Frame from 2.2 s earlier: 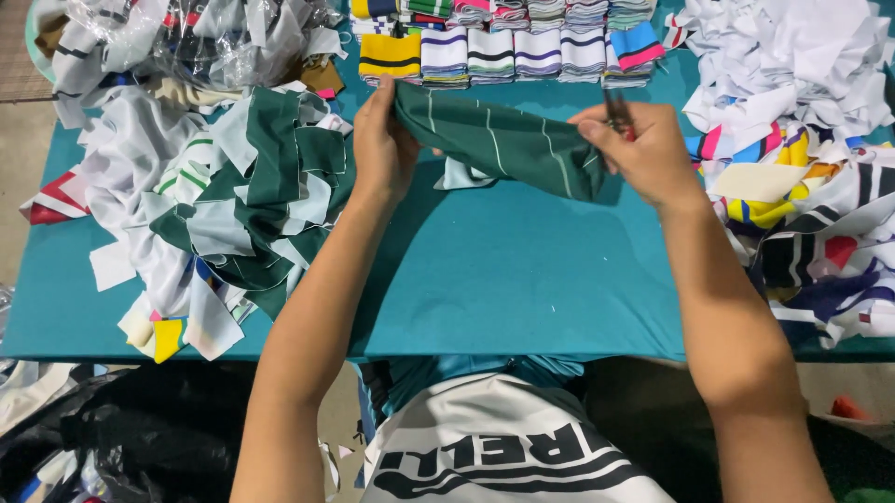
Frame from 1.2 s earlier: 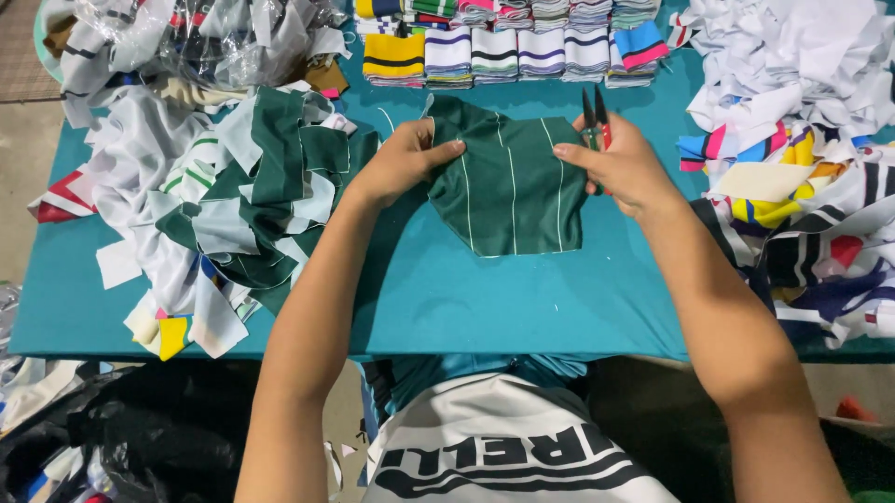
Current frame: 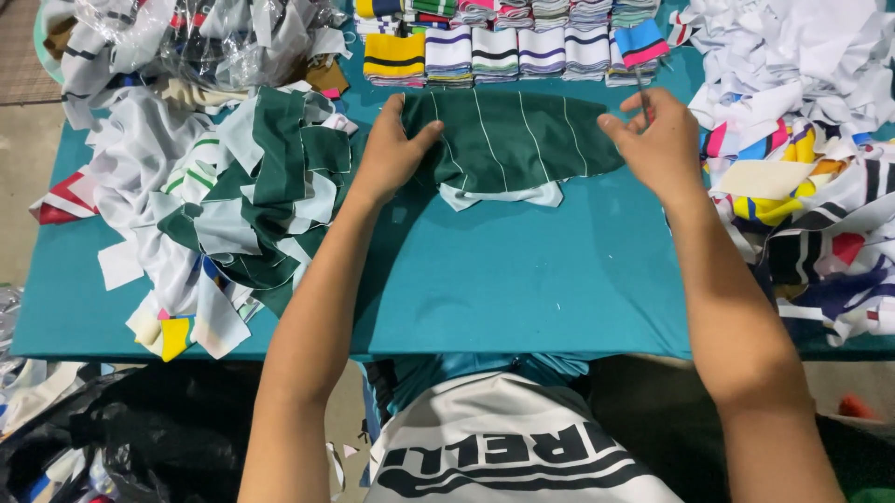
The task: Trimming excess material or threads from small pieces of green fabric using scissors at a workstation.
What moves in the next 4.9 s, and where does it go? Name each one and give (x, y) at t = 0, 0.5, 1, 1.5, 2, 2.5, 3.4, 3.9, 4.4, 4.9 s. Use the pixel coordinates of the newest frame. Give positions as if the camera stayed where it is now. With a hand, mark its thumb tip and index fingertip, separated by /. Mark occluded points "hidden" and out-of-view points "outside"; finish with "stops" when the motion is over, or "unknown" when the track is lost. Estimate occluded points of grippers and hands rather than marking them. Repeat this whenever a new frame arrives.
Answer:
green fabric piece with white pinstripes: (515, 140) (516, 135) (517, 132) (517, 124) (525, 114) (521, 125) (520, 117) stops
red-handled thread snips: (645, 106) (633, 116) (647, 102) (631, 121) (675, 88) (652, 98) (514, 169) stops
left hand: (440, 121)/(405, 94) (464, 155)/(431, 76) (439, 125)/(426, 98) (448, 136)/(432, 139) (436, 104)/(446, 110) (447, 124)/(421, 53) (472, 129)/(466, 91) (491, 147)/(479, 90) (496, 149)/(482, 89) (493, 138)/(472, 81)
right hand: (604, 117)/(624, 113) (612, 114)/(626, 109) (620, 106)/(636, 102) (623, 128)/(629, 121) (642, 82)/(652, 86) (630, 104)/(641, 101) (514, 148)/(494, 180) (514, 147)/(492, 184) (515, 147)/(513, 187) (515, 150)/(498, 169)

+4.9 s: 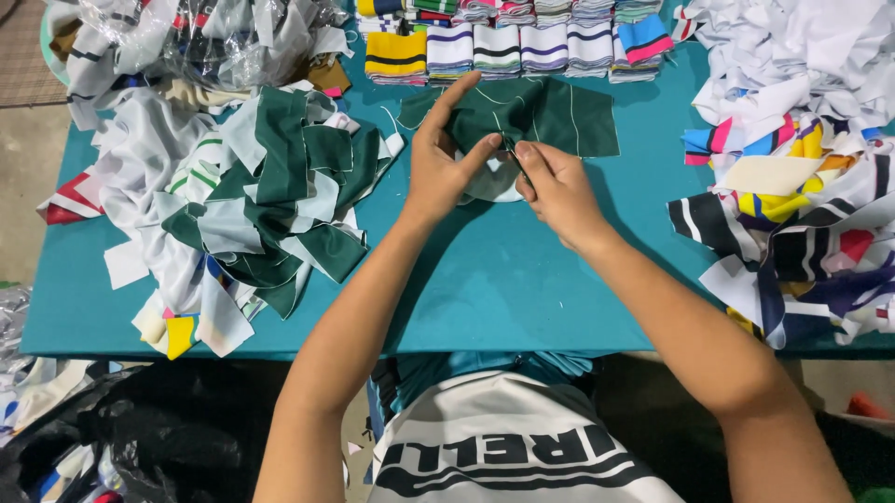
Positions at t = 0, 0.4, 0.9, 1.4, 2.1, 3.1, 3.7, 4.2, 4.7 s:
left hand: (499, 134)/(478, 77) (499, 135)/(466, 67) (504, 140)/(471, 67) (500, 138)/(468, 65) (507, 147)/(475, 68) (512, 150)/(479, 70) (519, 156)/(488, 75) (521, 162)/(493, 77) (521, 166)/(500, 82)
right hand: (521, 146)/(504, 165) (524, 141)/(516, 173) (524, 143)/(520, 172) (525, 144)/(510, 161) (524, 141)/(522, 179) (528, 138)/(526, 179) (531, 137)/(528, 169) (534, 138)/(534, 172) (535, 138)/(543, 175)

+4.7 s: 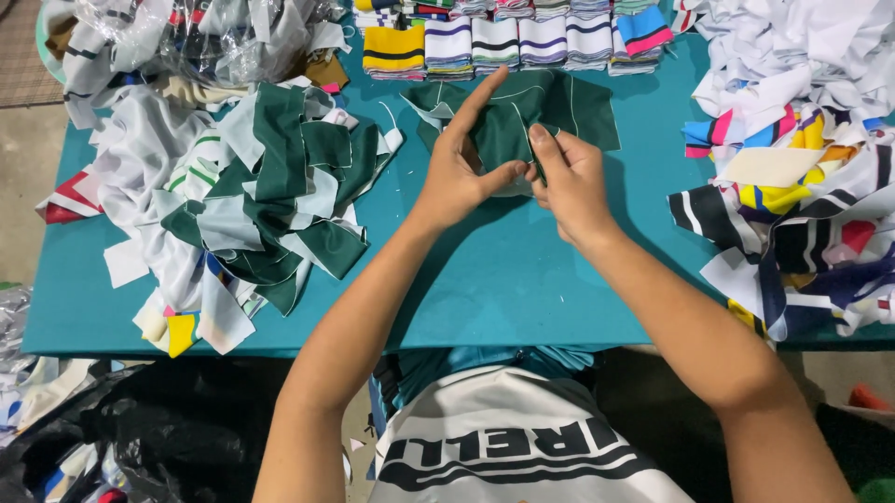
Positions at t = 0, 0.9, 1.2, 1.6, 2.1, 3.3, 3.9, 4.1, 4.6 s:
green fabric piece with white pinstripes: (520, 113) (520, 114) (518, 114) (516, 107) (503, 105) (524, 123) stops
red-handled thread snips: (536, 154) (537, 154) (535, 152) (544, 143) (598, 113) (526, 172) (528, 166) stops
left hand: (523, 160)/(501, 75) (524, 166)/(509, 77) (522, 169)/(511, 80) (450, 99)/(460, 70) (465, 118)/(452, 63) (501, 142)/(487, 70) (511, 144)/(480, 66) (511, 144)/(480, 66) (518, 148)/(487, 67)
right hand: (536, 132)/(545, 169) (537, 131)/(544, 167) (538, 129)/(542, 166) (518, 143)/(545, 168) (578, 109)/(578, 102) (522, 141)/(518, 180) (526, 138)/(527, 178) (526, 138)/(528, 174) (529, 135)/(531, 172)

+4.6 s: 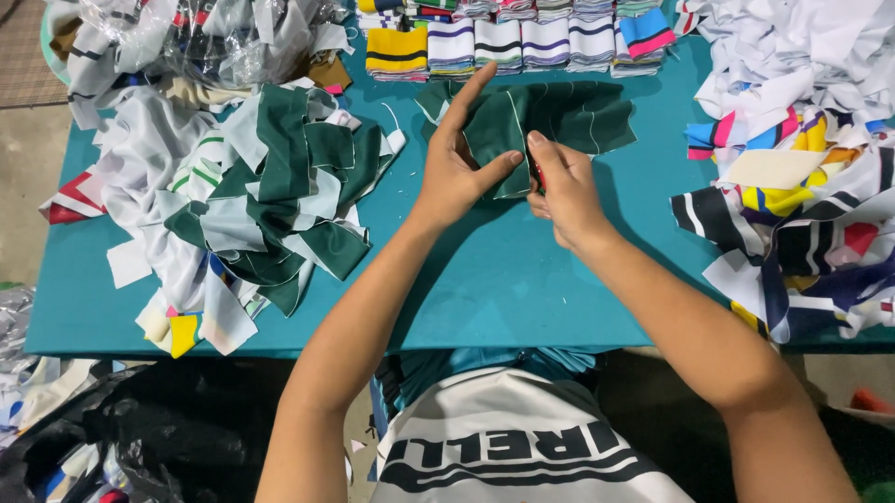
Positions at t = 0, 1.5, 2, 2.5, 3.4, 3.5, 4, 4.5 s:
red-handled thread snips: (536, 166) (542, 166) (544, 164) (545, 165) (583, 121) (590, 125) (633, 94) (585, 123)
left hand: (521, 150)/(491, 69) (528, 164)/(505, 76) (533, 171)/(511, 79) (533, 174)/(512, 78) (449, 99)/(459, 81) (436, 97)/(449, 81) (483, 126)/(489, 94) (488, 131)/(477, 72)
right hand: (532, 137)/(534, 174) (540, 134)/(542, 172) (546, 132)/(547, 172) (544, 132)/(544, 173) (548, 132)/(577, 102) (570, 133)/(583, 119) (596, 85)/(604, 94) (568, 105)/(555, 117)

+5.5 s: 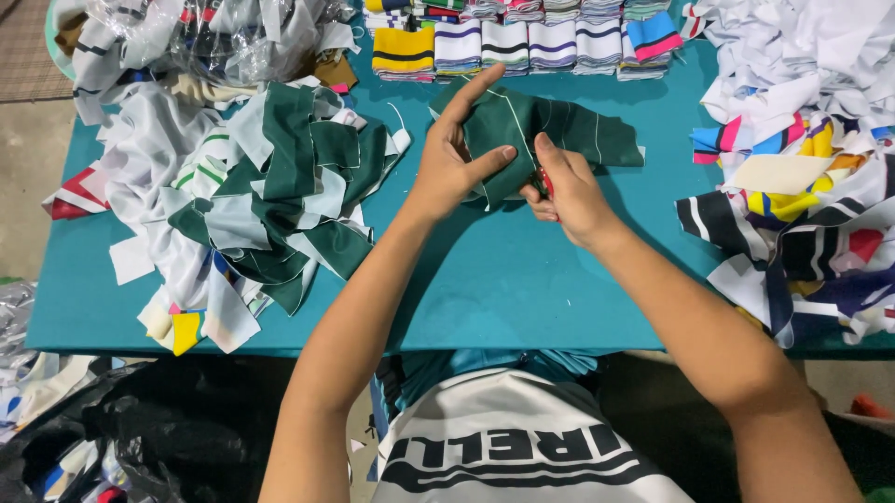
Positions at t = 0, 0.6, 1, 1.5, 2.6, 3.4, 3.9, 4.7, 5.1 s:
green fabric piece with white pinstripes: (529, 137) (530, 136) (529, 136) (529, 136) (528, 140) (528, 138) (509, 130) (576, 125) (553, 134)
red-handled thread snips: (543, 176) (545, 172) (543, 172) (543, 169) (545, 168) (544, 166) (584, 127) (664, 136) (647, 85)
left hand: (512, 145)/(497, 70) (520, 149)/(505, 73) (521, 147)/(501, 71) (525, 152)/(508, 74) (530, 161)/(518, 80) (531, 166)/(518, 77) (464, 104)/(455, 60) (515, 169)/(544, 134) (499, 166)/(521, 136)
right hand: (538, 135)/(532, 191) (540, 135)/(545, 172) (535, 137)/(546, 174) (537, 134)/(544, 171) (542, 133)/(553, 172) (542, 133)/(550, 173) (545, 136)/(577, 111) (673, 89)/(697, 117) (604, 99)/(614, 100)

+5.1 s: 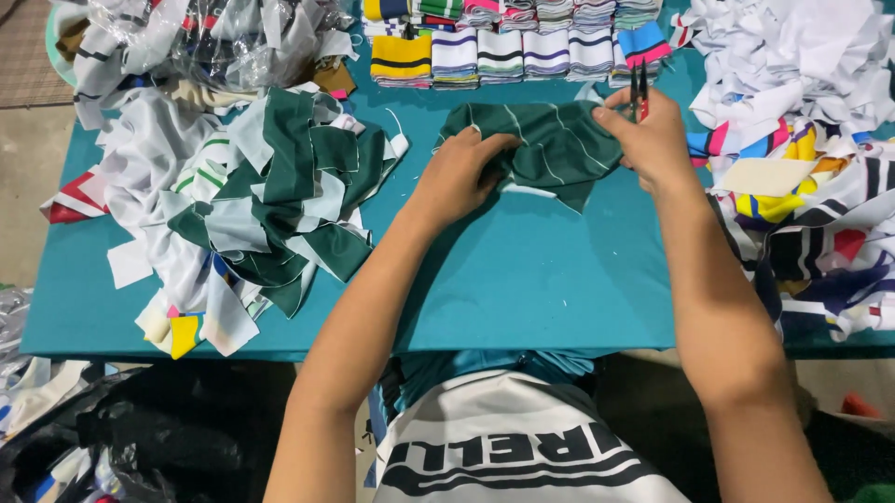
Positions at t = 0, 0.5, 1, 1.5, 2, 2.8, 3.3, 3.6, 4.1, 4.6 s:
green fabric piece with white pinstripes: (548, 142) (565, 128) (555, 132) (542, 136) (535, 138) (531, 141) stops
red-handled thread snips: (639, 95) (725, 82) (683, 78) (648, 84) (544, 139) (537, 176) (541, 172) stops
pale blue and green fabric scrap: (520, 187) (426, 141) (418, 141) stops
left hand: (495, 173)/(517, 144) (517, 164)/(529, 143) (482, 125)/(497, 104) (506, 155)/(505, 118) (479, 134)/(479, 98) (498, 142)/(475, 77) (515, 159)/(499, 88) (517, 161)/(501, 89) stops
right hand: (598, 108)/(607, 109) (672, 81)/(690, 78) (638, 92)/(651, 74) (612, 94)/(641, 75) (530, 145)/(528, 144) (529, 157)/(517, 165) (538, 151)/(524, 158) (534, 152)/(523, 160) (535, 151)/(522, 157) (536, 149)/(534, 167)

